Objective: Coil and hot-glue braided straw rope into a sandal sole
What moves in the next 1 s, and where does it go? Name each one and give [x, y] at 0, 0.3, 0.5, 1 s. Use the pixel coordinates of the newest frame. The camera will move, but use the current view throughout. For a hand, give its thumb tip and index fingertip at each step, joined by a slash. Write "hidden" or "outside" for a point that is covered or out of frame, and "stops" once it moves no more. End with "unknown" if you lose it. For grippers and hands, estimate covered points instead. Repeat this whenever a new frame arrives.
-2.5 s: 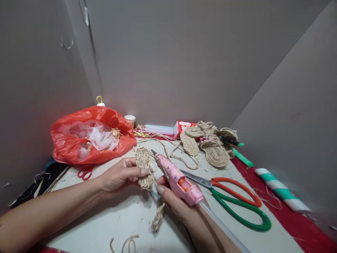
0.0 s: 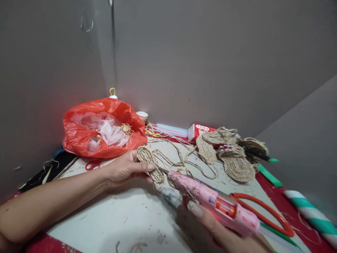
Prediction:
left hand: [158, 168]/[157, 171] [157, 168]/[157, 170] [156, 167]/[155, 169] [156, 165]/[150, 167]

